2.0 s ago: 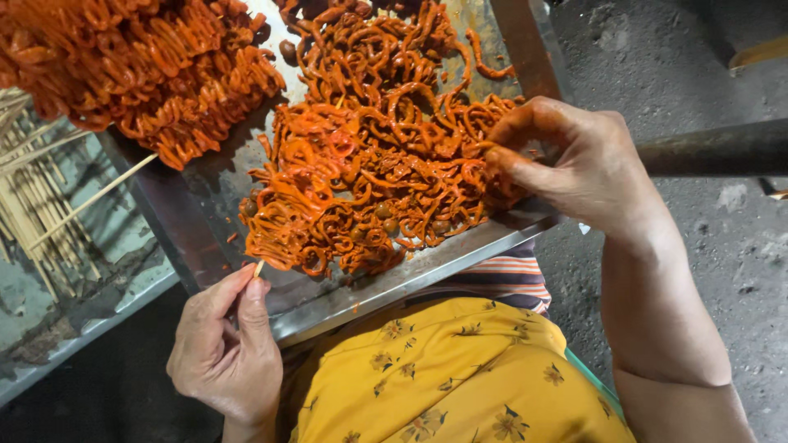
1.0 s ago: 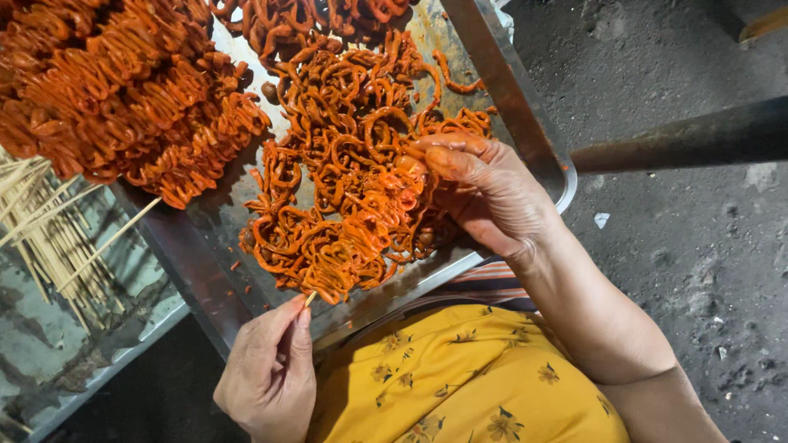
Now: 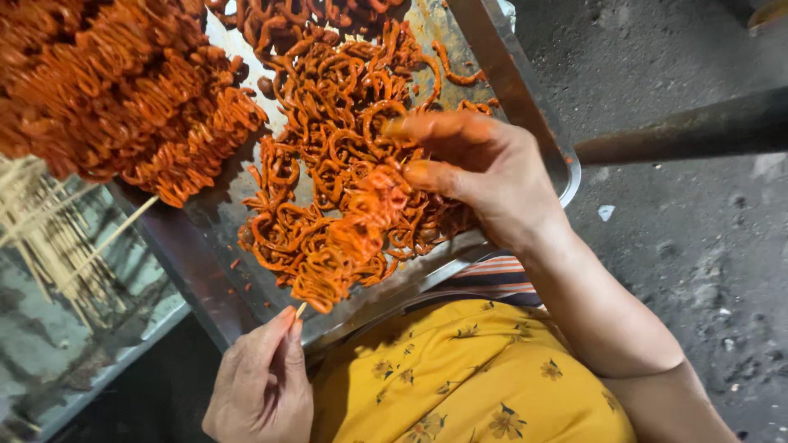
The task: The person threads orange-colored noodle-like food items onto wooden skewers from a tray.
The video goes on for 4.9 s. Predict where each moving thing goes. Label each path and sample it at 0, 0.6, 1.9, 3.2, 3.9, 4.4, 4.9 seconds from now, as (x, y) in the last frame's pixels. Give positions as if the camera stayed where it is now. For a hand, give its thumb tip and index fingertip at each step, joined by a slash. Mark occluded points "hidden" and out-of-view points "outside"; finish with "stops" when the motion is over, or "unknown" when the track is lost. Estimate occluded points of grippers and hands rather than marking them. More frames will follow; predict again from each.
wooden skewer full of orange strands: (352, 240) (359, 226) (352, 241) (353, 227) (353, 238) (351, 224) (362, 226)
left hand: (293, 319)/(281, 310) (295, 318)/(283, 309) (272, 309)/(257, 300) (279, 299)/(265, 292) (279, 313)/(266, 307) (289, 298)/(278, 293) (291, 301)/(282, 294)
right hand: (427, 175)/(425, 137) (454, 140)/(438, 136) (426, 189)/(422, 176) (438, 168)/(425, 153) (424, 185)/(418, 168) (419, 178)/(403, 179) (435, 186)/(431, 191)

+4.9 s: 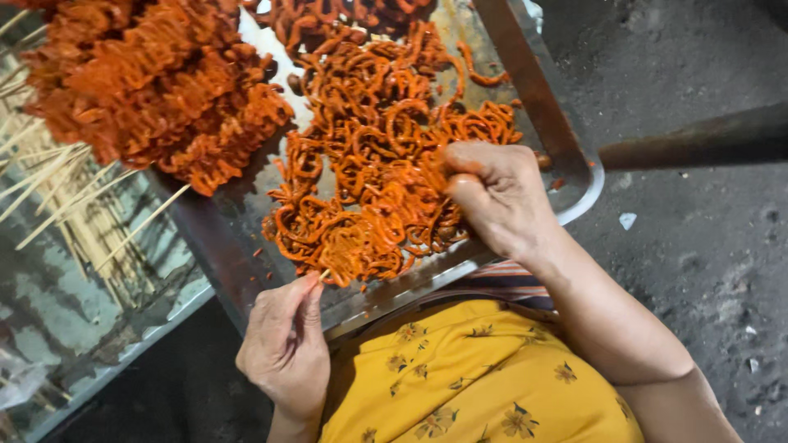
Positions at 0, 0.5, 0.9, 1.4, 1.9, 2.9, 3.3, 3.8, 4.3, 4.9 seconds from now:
wooden skewer full of orange strands: (382, 219) (278, 164) (171, 67) (184, 28) (184, 28) (235, 120) (194, 93) (358, 185) (380, 195) (130, 45)
left hand: (316, 286)/(308, 278) (204, 255)/(195, 251) (48, 155)/(50, 147) (105, 261)/(84, 250) (91, 272)/(73, 264) (87, 258)/(52, 256) (71, 242)/(39, 234) (226, 285)/(200, 279) (262, 286)/(246, 273) (10, 161)/outside
right hand: (458, 180)/(454, 185) (462, 231)/(420, 194) (442, 257)/(423, 228) (443, 241)/(415, 204) (448, 243)/(426, 215) (421, 247)/(412, 224) (437, 251)/(413, 220) (419, 200)/(412, 159) (396, 195)/(391, 170) (409, 219)/(388, 195)

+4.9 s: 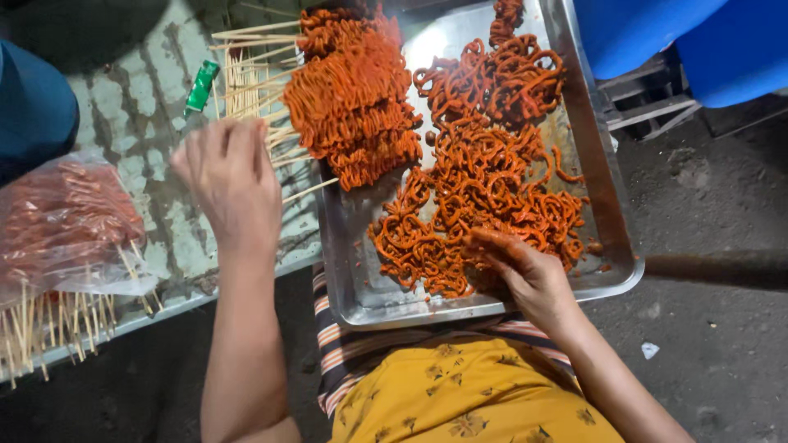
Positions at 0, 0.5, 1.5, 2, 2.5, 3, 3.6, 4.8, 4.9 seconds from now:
thin wooden skewer: hidden hidden (235, 148) (164, 207) (482, 255) (478, 247) (480, 251) (463, 257) (465, 259)
orange noodle-like strand: hidden hidden hidden hidden (535, 236) (537, 236) (532, 236) (528, 254) (507, 263)
left hand: (266, 131)/(259, 126) (192, 210)/(186, 201) (237, 208)/(234, 205) (214, 265)/(196, 241) (436, 294)/(451, 270) (432, 289)/(451, 262) (430, 291)/(453, 264) (425, 291)/(434, 271) (427, 290)/(438, 272)
right hand: (493, 259)/(481, 236) (494, 240)/(479, 226) (488, 257)/(476, 243) (498, 260)/(486, 251) (554, 216)/(539, 215) (557, 217)/(538, 212) (552, 215)/(540, 208) (541, 237)/(530, 242) (532, 248)/(503, 251)

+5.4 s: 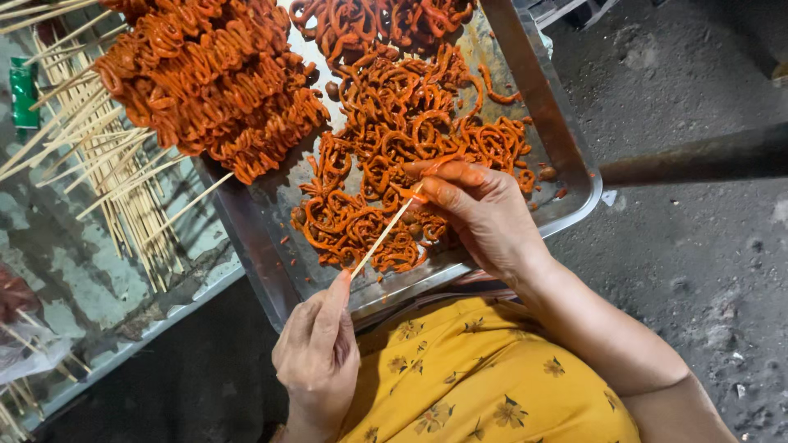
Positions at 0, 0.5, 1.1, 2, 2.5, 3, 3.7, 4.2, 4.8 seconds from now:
thin wooden skewer: (374, 247) (367, 249) (358, 255) (357, 261) (356, 264) (358, 262) stops
orange noodle-like strand: (427, 185) (422, 179) (419, 170) (420, 189) (417, 192) (402, 188) (410, 202) stops
left hand: (335, 303)/(339, 275) (328, 306)/(333, 272) (321, 312)/(326, 277) (321, 308)/(321, 277) (319, 316)/(325, 279) (327, 305)/(324, 281) (325, 304)/(324, 277) (328, 304)/(327, 277) (326, 313)/(329, 279)
right hand: (434, 186)/(422, 175) (424, 195)/(409, 183) (424, 201)/(409, 183) (436, 191)/(429, 185) (424, 208)/(421, 198) (437, 180)/(433, 154) (431, 184)/(423, 191) (433, 180)/(421, 180) (428, 196)/(424, 185)

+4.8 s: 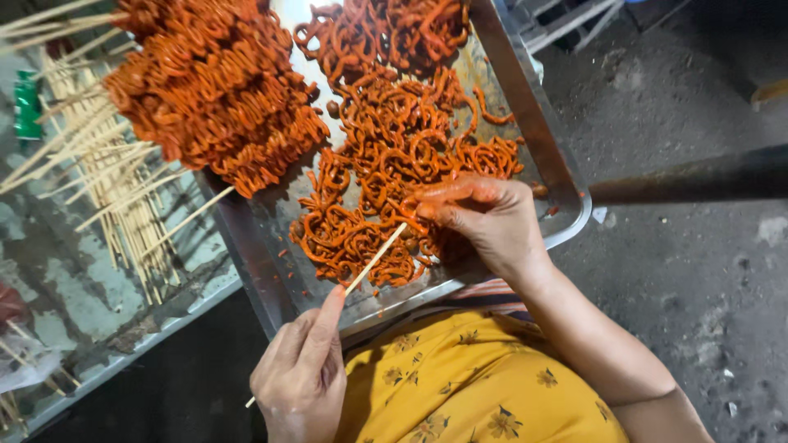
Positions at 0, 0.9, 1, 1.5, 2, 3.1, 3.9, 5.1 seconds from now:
orange noodle-like strand: (415, 215) (402, 212) (404, 214) (410, 220) (403, 216) (395, 216) (397, 217) (397, 228)
orange noodle-like strand: hidden (441, 214) (434, 243) (420, 203) (407, 201) (396, 193) (393, 195) (407, 209)
right hand: (432, 212)/(429, 201) (454, 196)/(443, 197) (439, 210)/(427, 240) (445, 189)/(428, 182) (435, 205)/(426, 189) (428, 207)/(422, 188) (423, 201)/(417, 191) (438, 202)/(425, 185)

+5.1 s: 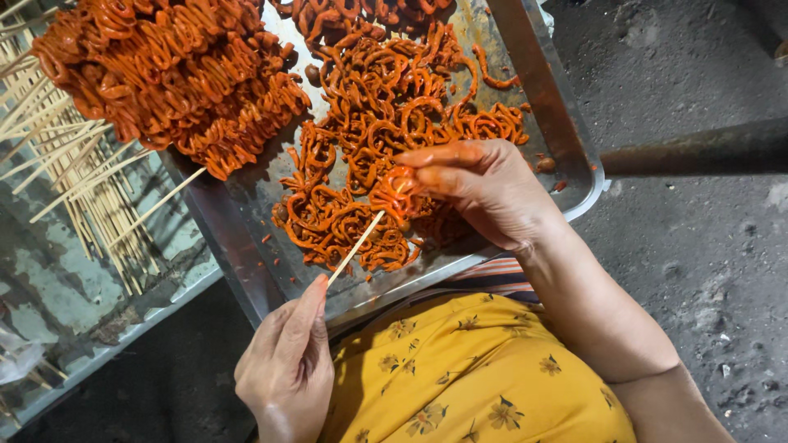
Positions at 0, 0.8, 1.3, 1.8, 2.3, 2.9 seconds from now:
orange noodle-like strand: (400, 185) (386, 186) (379, 177) (398, 185) (400, 184) (394, 186)
right hand: (434, 177)/(420, 157) (426, 189)/(418, 174) (411, 201)/(399, 171) (427, 170)/(413, 154) (436, 175)/(425, 164) (423, 190)/(420, 171)

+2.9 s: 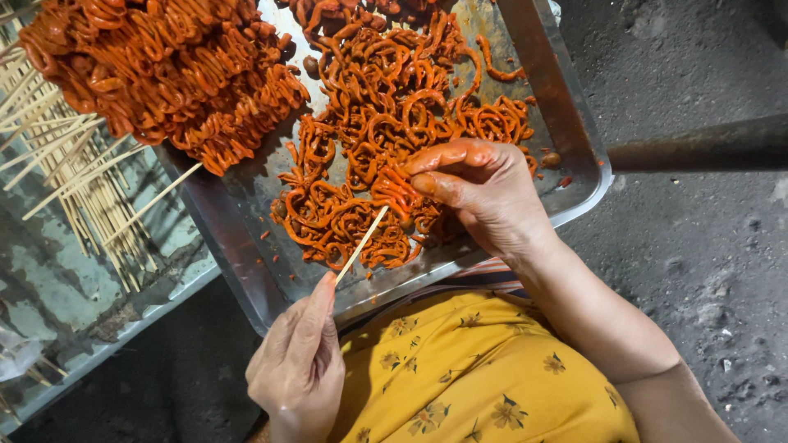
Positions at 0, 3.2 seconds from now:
thin wooden skewer: (353, 257) (327, 223)
left hand: (326, 305)/(323, 279) (306, 256)/(308, 229)
right hand: (427, 187)/(425, 166) (382, 168)/(366, 162)

